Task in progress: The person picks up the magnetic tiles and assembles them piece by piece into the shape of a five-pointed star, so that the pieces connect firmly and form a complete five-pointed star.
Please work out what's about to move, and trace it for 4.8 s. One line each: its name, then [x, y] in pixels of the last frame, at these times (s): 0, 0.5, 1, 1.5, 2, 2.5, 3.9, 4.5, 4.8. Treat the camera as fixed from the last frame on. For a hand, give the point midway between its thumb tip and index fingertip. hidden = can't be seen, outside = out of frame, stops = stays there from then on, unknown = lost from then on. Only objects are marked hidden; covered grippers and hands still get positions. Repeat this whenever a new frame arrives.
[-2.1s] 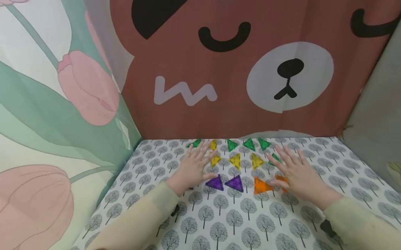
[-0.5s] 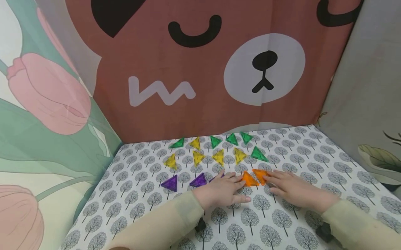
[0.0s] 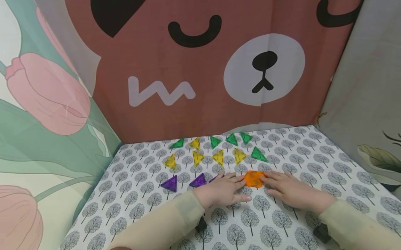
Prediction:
purple triangular magnetic tile: [213, 180] [213, 180] [224, 182] [233, 182] [239, 183] stops
purple triangular magnetic tile: [199, 181] [199, 181] [199, 181] [199, 181] [199, 181] [199, 181] [219, 195] [242, 197] [241, 194]
left hand: [251, 190] [225, 183] [221, 193] [236, 194] [240, 196] [241, 195] [215, 207] [235, 204] [233, 200]

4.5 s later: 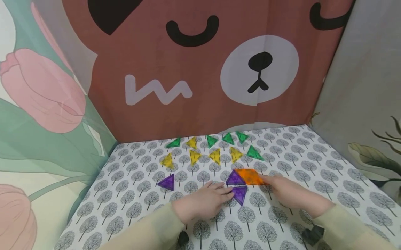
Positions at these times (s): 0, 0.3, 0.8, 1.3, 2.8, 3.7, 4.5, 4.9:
purple triangular magnetic tile: [167, 183] [167, 183] [167, 183] [168, 183] [234, 214] [263, 197] [260, 190] [260, 192]
left hand: [232, 201] [230, 198] [206, 195] [170, 190] [233, 231] [263, 216] [261, 206] [233, 188]

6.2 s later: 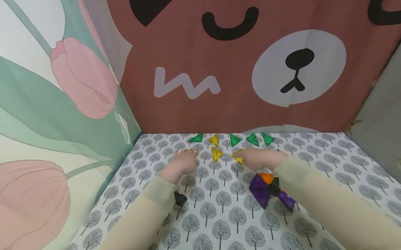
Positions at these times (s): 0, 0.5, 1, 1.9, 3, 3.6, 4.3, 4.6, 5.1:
yellow triangular magnetic tile: [189, 156] [189, 156] [195, 155] [202, 156] stops
yellow triangular magnetic tile: [261, 157] [261, 157] [261, 157] [261, 157] [259, 157] [254, 157] [250, 158] [250, 158] [252, 154]
left hand: [200, 158] [188, 163] [193, 163] [200, 165] [239, 162] [238, 164] [241, 165] [242, 163] [244, 161]
right hand: [239, 160] [222, 158] [219, 161] [216, 162] [270, 164] [263, 164] [256, 165] [257, 164] [288, 157]

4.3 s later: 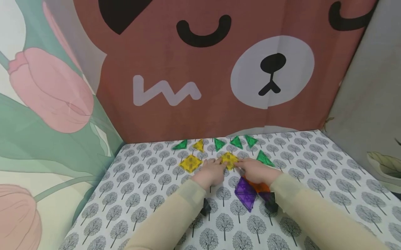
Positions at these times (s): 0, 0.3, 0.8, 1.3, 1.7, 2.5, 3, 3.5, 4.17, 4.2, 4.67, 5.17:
green triangular magnetic tile: [251, 141] [251, 141] [251, 141] [251, 141] [251, 140] [264, 141] [267, 147] [268, 155] [267, 157] [267, 156] hidden hidden
left hand: [226, 168] [227, 167] [229, 165] [263, 163] [267, 167] [267, 166] [263, 166] [263, 166] [259, 162] [256, 160] [224, 149] [222, 154]
right hand: [240, 167] [241, 166] [270, 157] [271, 149] [260, 143] [271, 146] [275, 154] [272, 162] [271, 160] [268, 158] [239, 148] [241, 149]

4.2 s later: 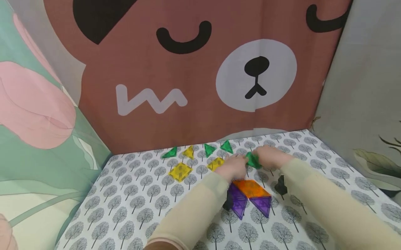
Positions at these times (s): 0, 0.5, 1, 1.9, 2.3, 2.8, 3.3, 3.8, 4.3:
left hand: [246, 164] [214, 154] [212, 159] [209, 159] [216, 153] [212, 158] [213, 153] [217, 152] [218, 153]
right hand: [258, 161] [229, 152] [231, 154] [235, 153] [228, 153] [232, 155] [230, 151] [230, 153] [228, 153]

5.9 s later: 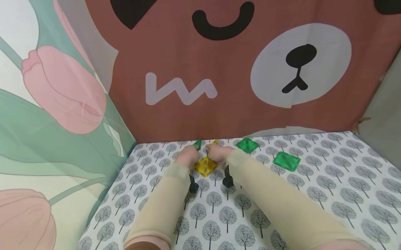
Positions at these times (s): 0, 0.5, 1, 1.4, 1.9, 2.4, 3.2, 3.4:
green triangular magnetic tile: [197, 144] [197, 146] [199, 148] [200, 147] [201, 146] [206, 145] [212, 146] [213, 149]
left hand: [199, 150] [197, 152] [192, 161] [197, 151] [203, 151] [207, 151] [213, 149] [214, 147]
right hand: [210, 151] [218, 156] [228, 156] [224, 150] [222, 154] [222, 154] [226, 149] [238, 141]

